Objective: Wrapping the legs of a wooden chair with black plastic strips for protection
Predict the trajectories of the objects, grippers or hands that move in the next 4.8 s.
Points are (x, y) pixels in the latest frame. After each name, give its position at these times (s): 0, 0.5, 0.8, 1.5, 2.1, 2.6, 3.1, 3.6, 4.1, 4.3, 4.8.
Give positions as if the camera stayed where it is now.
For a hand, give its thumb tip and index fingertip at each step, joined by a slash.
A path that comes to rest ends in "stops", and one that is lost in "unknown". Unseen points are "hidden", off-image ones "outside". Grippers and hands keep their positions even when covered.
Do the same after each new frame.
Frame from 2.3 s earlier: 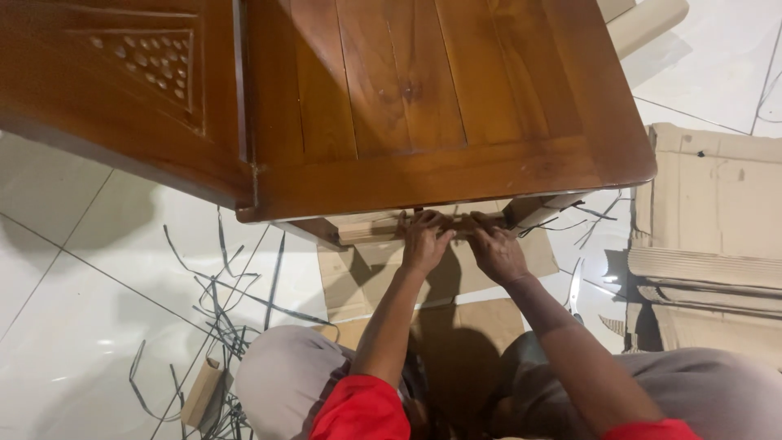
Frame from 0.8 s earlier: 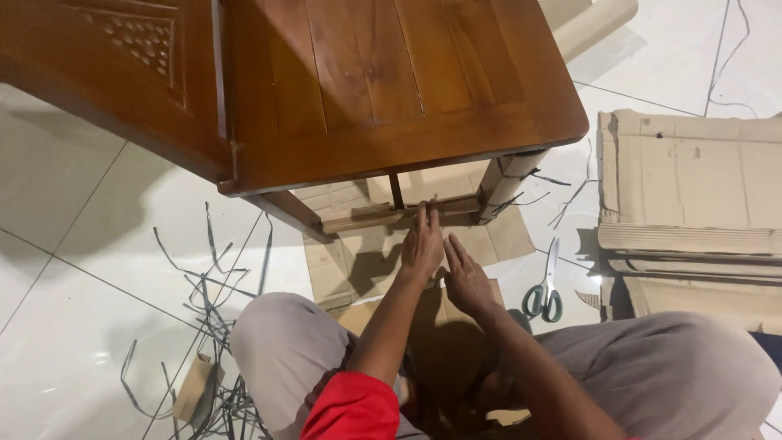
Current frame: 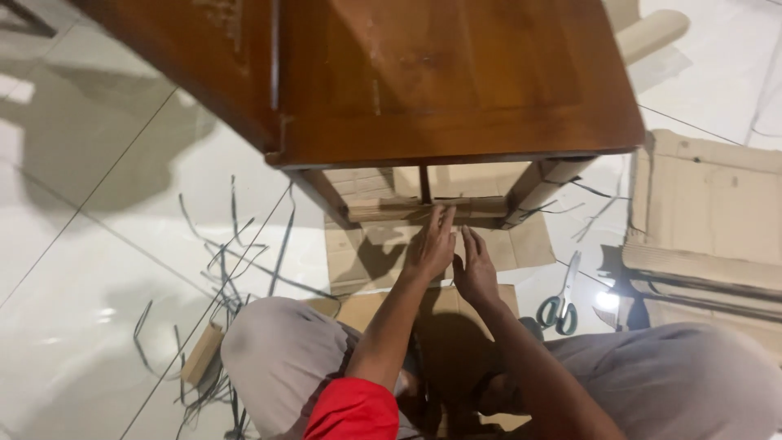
short black plastic strip: (235, 213) (235, 213) (235, 213) (235, 213) (282, 220) (391, 233) (452, 222) (469, 224) (472, 210) (471, 207) (472, 203)
left hand: (447, 235)/(450, 211) (360, 263)/(357, 249) (327, 274)/(316, 262) (269, 239)/(252, 226) (289, 248)/(285, 245) (408, 264)/(406, 265) (437, 241)/(438, 236) (463, 205)/(458, 186) (470, 204)/(463, 190) (476, 196)/(462, 196) (473, 201)/(468, 187)
right hand: (456, 260)/(462, 225) (402, 289)/(401, 266) (375, 304)/(375, 285) (370, 331)/(358, 293) (376, 315)/(369, 291) (403, 231)/(401, 233) (468, 231)/(468, 229) (475, 219)/(473, 217) (478, 199)/(475, 203) (480, 213)/(475, 207) (478, 204)/(477, 208)

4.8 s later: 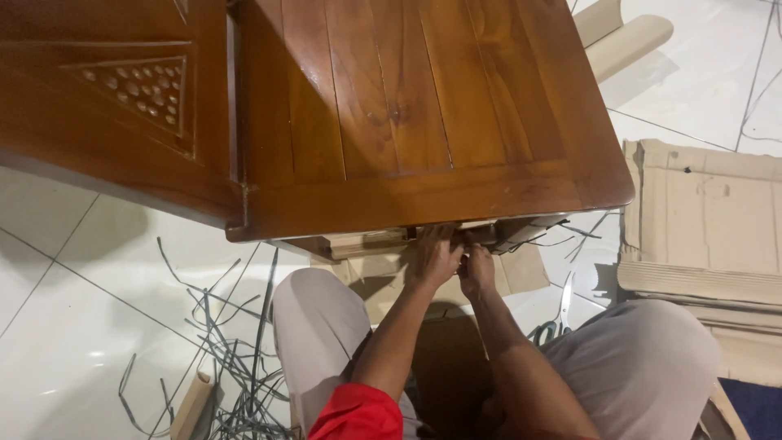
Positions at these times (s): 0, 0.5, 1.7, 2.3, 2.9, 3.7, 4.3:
left hand: (465, 246)/(458, 231) (461, 250)/(463, 243) (462, 230)/(455, 241) (455, 241)/(459, 241) (454, 243)/(462, 243) (457, 242)/(464, 238) (461, 245)/(462, 240)
right hand: (469, 242)/(468, 246) (473, 241)/(476, 245) (464, 249)/(467, 251) (457, 263)/(455, 264) (467, 252)/(465, 251) (461, 248)/(463, 251) (467, 241)/(472, 252)

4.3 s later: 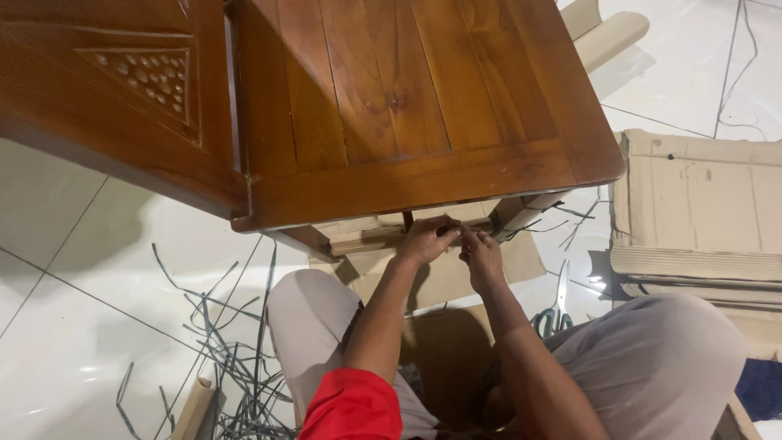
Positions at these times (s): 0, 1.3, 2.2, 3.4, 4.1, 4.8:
short black plastic strip: (458, 230) (449, 237) (450, 238) (446, 243) (448, 238) (452, 234)
left hand: (457, 234)/(458, 230) (441, 210)/(441, 221) (445, 208)/(447, 223) (443, 233)/(442, 229) (447, 229)/(444, 222) (454, 232)/(453, 230)
right hand: (463, 231)/(468, 241) (457, 254)/(456, 251) (456, 257)/(454, 249) (454, 263)/(447, 257) (454, 249)/(460, 241) (453, 245)/(455, 239)

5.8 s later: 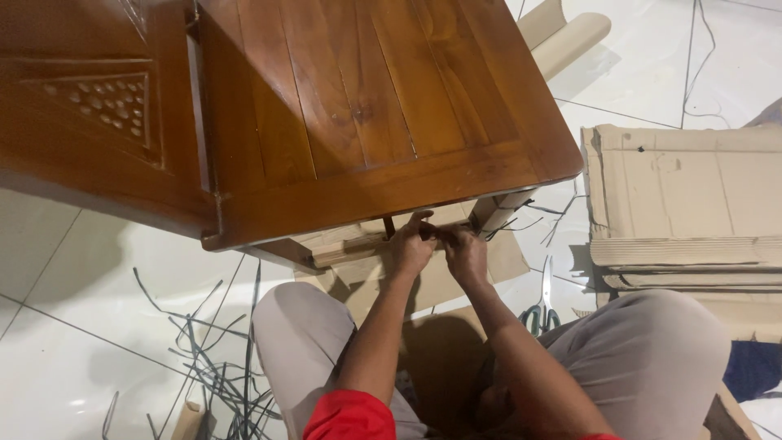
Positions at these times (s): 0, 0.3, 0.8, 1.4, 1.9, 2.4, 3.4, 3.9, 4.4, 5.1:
short black plastic strip: (440, 231) (443, 228) (440, 227) (439, 228) (440, 230) (441, 231) (439, 241) (437, 240) (418, 246) (418, 246)
left hand: (434, 237)/(431, 217) (434, 236)/(428, 217) (435, 235)/(427, 220) (432, 232)/(427, 223) (434, 238)/(434, 234) (437, 236)/(434, 235) (433, 235)/(432, 231) (426, 239)/(428, 231) (400, 263)/(407, 258) (350, 342)/(348, 338)
right hand: (441, 239)/(446, 238) (442, 236)/(445, 233) (440, 237)/(444, 237) (437, 239)/(443, 240) (440, 236)/(439, 239) (439, 231)/(442, 241) (438, 255)/(442, 265) (420, 299)/(426, 304) (394, 325)/(396, 324) (356, 357)/(361, 353)

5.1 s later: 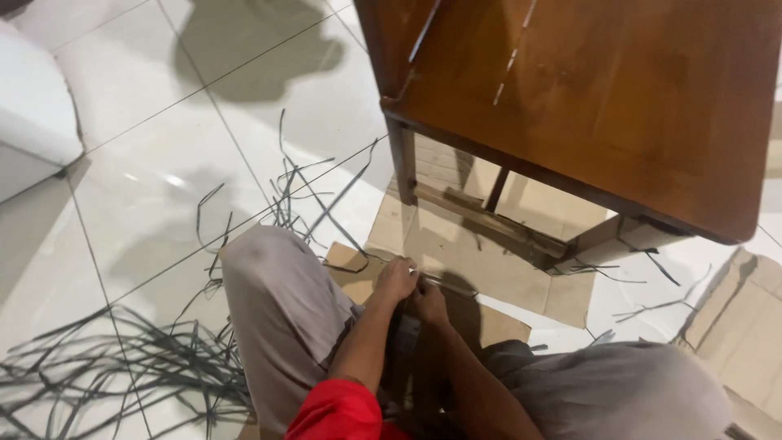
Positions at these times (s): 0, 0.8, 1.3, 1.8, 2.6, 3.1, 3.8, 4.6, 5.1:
long black plastic strip: (340, 196) (340, 196) (340, 196) (343, 188) (359, 192) stops
curved black plastic strip: hidden hidden hidden hidden (345, 261) (342, 259) (392, 229) (487, 242) (482, 248)
left hand: (414, 272)/(414, 269) (398, 264)/(397, 266) (359, 253)/(345, 241) (347, 245)/(321, 233) (417, 272)/(413, 268) (356, 248)/(349, 240) (400, 231)/(401, 225) (478, 264)/(482, 258) (461, 217)/(468, 200)
right hand: (412, 285)/(414, 288) (404, 276)/(403, 276) (403, 281)/(407, 287) (407, 285)/(413, 287) (415, 271)/(426, 273) (409, 277)/(417, 279) (426, 259)/(429, 268) (496, 270)/(493, 269) (480, 272)/(475, 271)

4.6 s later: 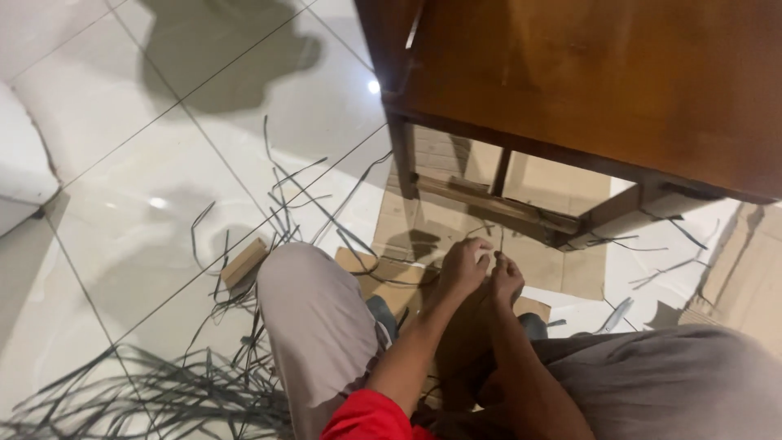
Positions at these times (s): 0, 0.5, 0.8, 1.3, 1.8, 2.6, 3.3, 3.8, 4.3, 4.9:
curved black plastic strip: (491, 230) (485, 235) (472, 239) (463, 238) (464, 240) (462, 213) (459, 213) (460, 209) (462, 199) (458, 202)
left hand: (486, 256)/(490, 249) (461, 208)/(465, 189) (460, 203)/(459, 192) (465, 203)/(464, 189) (466, 204)/(461, 192) (467, 204)/(462, 193) (463, 203)/(461, 195) (464, 208)/(463, 195) (469, 193)/(461, 197) (462, 197)/(461, 201)
right hand: (503, 256)/(500, 255) (487, 261)/(481, 261) (474, 262)/(469, 265) (468, 260)/(463, 267) (457, 253)/(455, 257) (470, 213)/(475, 214) (466, 213)/(469, 211) (464, 214)/(465, 212) (466, 215)/(463, 219) (457, 227)/(458, 218)

